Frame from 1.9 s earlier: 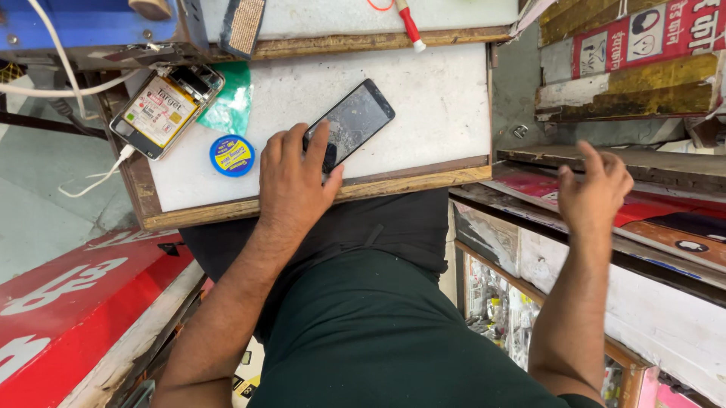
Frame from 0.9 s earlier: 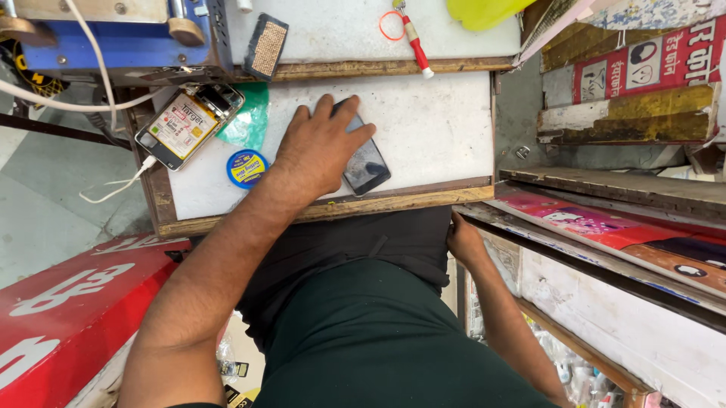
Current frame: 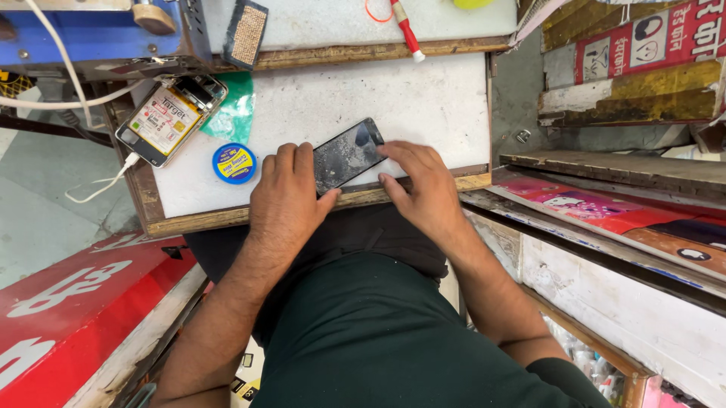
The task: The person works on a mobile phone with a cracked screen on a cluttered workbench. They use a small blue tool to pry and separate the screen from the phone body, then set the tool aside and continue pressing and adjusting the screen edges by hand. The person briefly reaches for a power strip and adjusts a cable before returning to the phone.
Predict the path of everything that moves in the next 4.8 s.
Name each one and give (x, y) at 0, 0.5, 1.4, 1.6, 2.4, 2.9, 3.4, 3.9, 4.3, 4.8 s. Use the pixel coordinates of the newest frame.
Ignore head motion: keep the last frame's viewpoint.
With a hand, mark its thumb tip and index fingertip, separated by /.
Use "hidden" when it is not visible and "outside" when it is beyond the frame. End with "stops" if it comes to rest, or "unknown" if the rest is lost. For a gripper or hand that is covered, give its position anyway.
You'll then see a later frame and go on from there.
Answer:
small blue wire spool with yellow label: (234, 163) (234, 163) (234, 163) (234, 163) (317, 207) (321, 212) (312, 210) (311, 205) (299, 203) (272, 202)
left hand: (335, 198)/(305, 147) (330, 197)/(305, 143) (323, 197)/(304, 142) (324, 199)/(306, 141) (298, 209)/(306, 204) (307, 214)/(311, 212) (296, 211)/(305, 209) (296, 205)/(300, 197) (289, 208)/(298, 192) (270, 200)/(275, 183)
right hand: (383, 177)/(382, 148) (384, 174)/(383, 137) (378, 183)/(371, 116) (377, 182)/(372, 116) (326, 236)/(314, 168) (345, 200)/(331, 191) (361, 200)/(360, 184) (374, 192)/(372, 188) (412, 178)/(406, 184) (422, 166)/(420, 171)

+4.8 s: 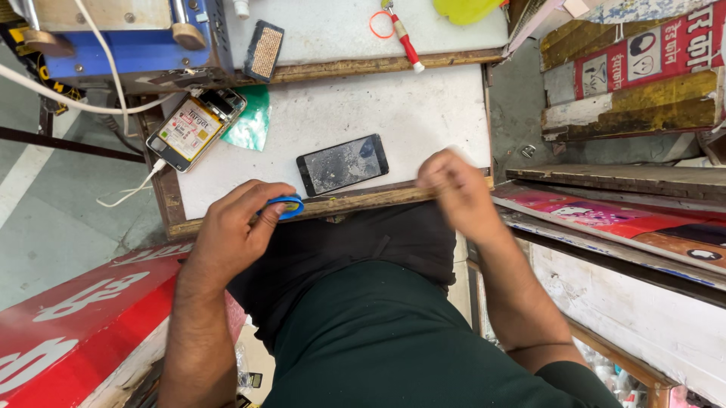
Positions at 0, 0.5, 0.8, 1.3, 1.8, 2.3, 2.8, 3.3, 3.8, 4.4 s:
small blue wire spool with yellow label: (285, 206) (309, 180) (303, 137) (305, 142) (305, 143) (310, 145) stops
left hand: (283, 205)/(287, 190) (334, 188)/(328, 171) (319, 147)/(341, 137) (318, 147)/(342, 141) (322, 145)/(336, 144) (324, 148)/(343, 143) stops
right hand: (426, 173)/(425, 178) (434, 154)/(427, 149) (383, 173)/(389, 139) (380, 186)/(389, 148) (379, 197)/(386, 156) (383, 196)/(394, 157) (384, 197)/(394, 157) (385, 198)/(395, 160) (384, 197)/(396, 160) (384, 196)/(398, 167)

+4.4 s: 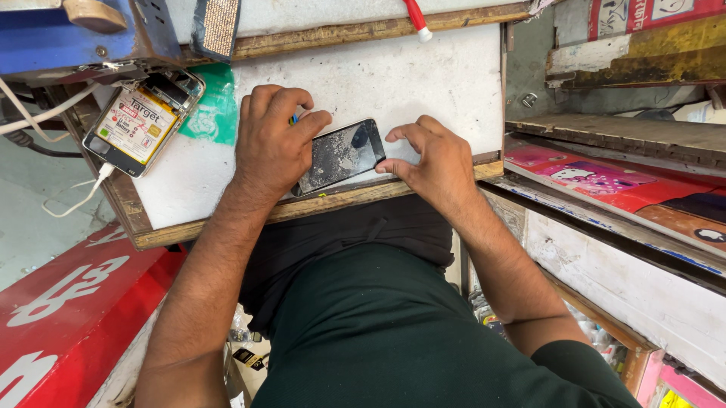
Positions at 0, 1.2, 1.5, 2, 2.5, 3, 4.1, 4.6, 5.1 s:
small blue wire spool with yellow label: (293, 119) (295, 118) (294, 117) (292, 115) (295, 116) (289, 113) (278, 111) hidden hidden
left hand: (312, 122)/(326, 120) (318, 119)/(328, 123) (312, 119)/(322, 128) (311, 113)/(317, 128) (318, 113)/(331, 119) (308, 109)/(326, 116) (296, 101)/(308, 117) (292, 106)/(303, 117) (296, 110)/(303, 121)
right hand: (378, 173)/(393, 138) (377, 169)/(396, 153) (379, 171)/(396, 145) (376, 175)/(390, 138) (376, 169)/(396, 159) (374, 167)/(399, 160) (364, 158)/(400, 159) (362, 157)/(397, 151) (365, 158)/(404, 153)

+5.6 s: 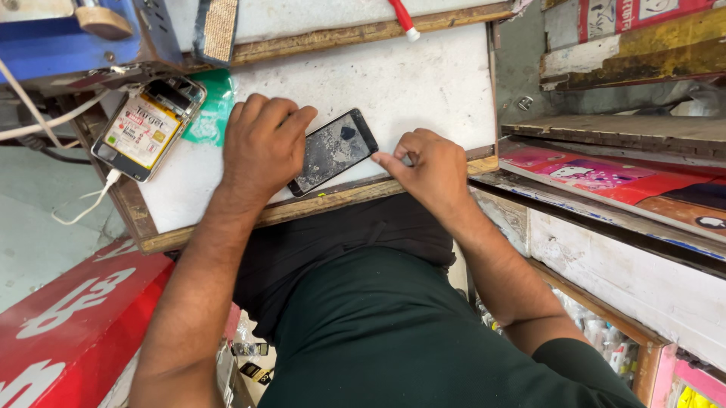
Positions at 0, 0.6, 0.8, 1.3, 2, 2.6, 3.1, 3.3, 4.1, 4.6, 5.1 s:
black phone with cracked screen: (329, 152) (327, 149) (328, 146) (328, 148) (327, 151) (326, 150) (325, 147) (326, 147) (322, 147) (322, 145) (319, 141)
small blue wire spool with yellow label: hidden hidden hidden (282, 131) (275, 132) (271, 132) (266, 128) hidden hidden hidden hidden
left hand: (301, 125)/(312, 113) (325, 188)/(324, 120) (328, 183)/(325, 120) (303, 128)/(319, 119) (289, 125)/(306, 123) (284, 124)/(304, 123) (281, 120)/(298, 126) (287, 123)/(300, 130) (291, 207)/(309, 124) (290, 199)/(277, 148) (288, 196)/(271, 150)
right hand: (379, 160)/(407, 163) (408, 123)/(398, 127) (388, 146)/(394, 136) (366, 155)/(380, 141) (368, 160)/(390, 155) (369, 161)/(404, 161) (367, 153)/(401, 160) (368, 154)/(404, 158) (368, 154)/(407, 156) (366, 151)/(397, 142) (362, 148)/(396, 144)

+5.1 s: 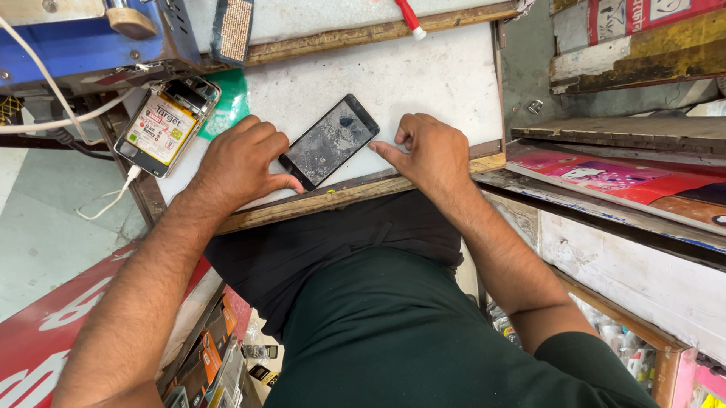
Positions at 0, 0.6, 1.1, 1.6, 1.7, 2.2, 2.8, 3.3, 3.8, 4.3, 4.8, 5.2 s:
left hand: (298, 196)/(283, 150) (298, 192)/(296, 134) (301, 191)/(276, 148) (300, 190)/(283, 138) (301, 191)/(284, 137) (303, 190)/(281, 142) (304, 191)/(296, 125) (306, 192)/(299, 126) (305, 192)/(299, 127) stops
right hand: (371, 149)/(404, 145) (365, 148)/(408, 156) (356, 142)/(395, 148) (355, 142)/(397, 154) (357, 144)/(399, 157) (348, 139)/(392, 152) (337, 167)/(367, 182) (331, 177)/(354, 190) (320, 185)/(345, 198) (313, 195)/(336, 203) (306, 213)/(326, 218) (295, 231)/(321, 236)

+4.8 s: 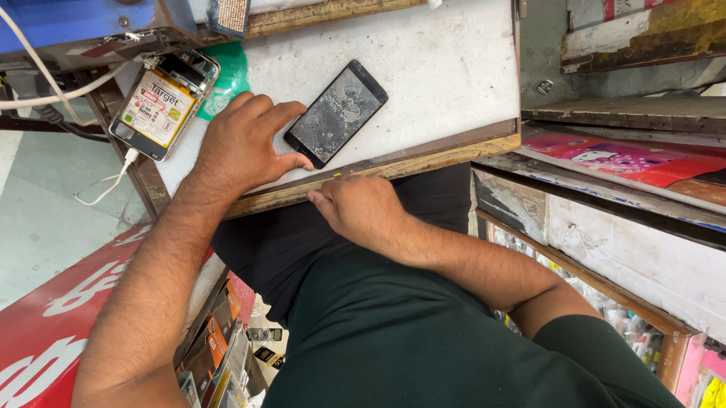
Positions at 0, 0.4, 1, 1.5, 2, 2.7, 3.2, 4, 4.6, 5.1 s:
left hand: (310, 176)/(301, 109) (307, 174)/(297, 109) (313, 164)/(285, 120) (314, 152)/(287, 135) (356, 239)/(346, 237) (278, 289)/(272, 291) (276, 226)/(254, 208) (329, 171)/(291, 119) (327, 171)/(291, 120) (353, 178)/(307, 140)
right hand: (310, 198)/(330, 202) (300, 216)/(326, 221) (299, 241)/(327, 242) (345, 148)/(312, 74) (342, 150)/(324, 70) (492, 110)/(492, 108) (481, 152)/(486, 131) (368, 161)/(381, 93) (344, 157)/(365, 77) (366, 162)/(375, 100)

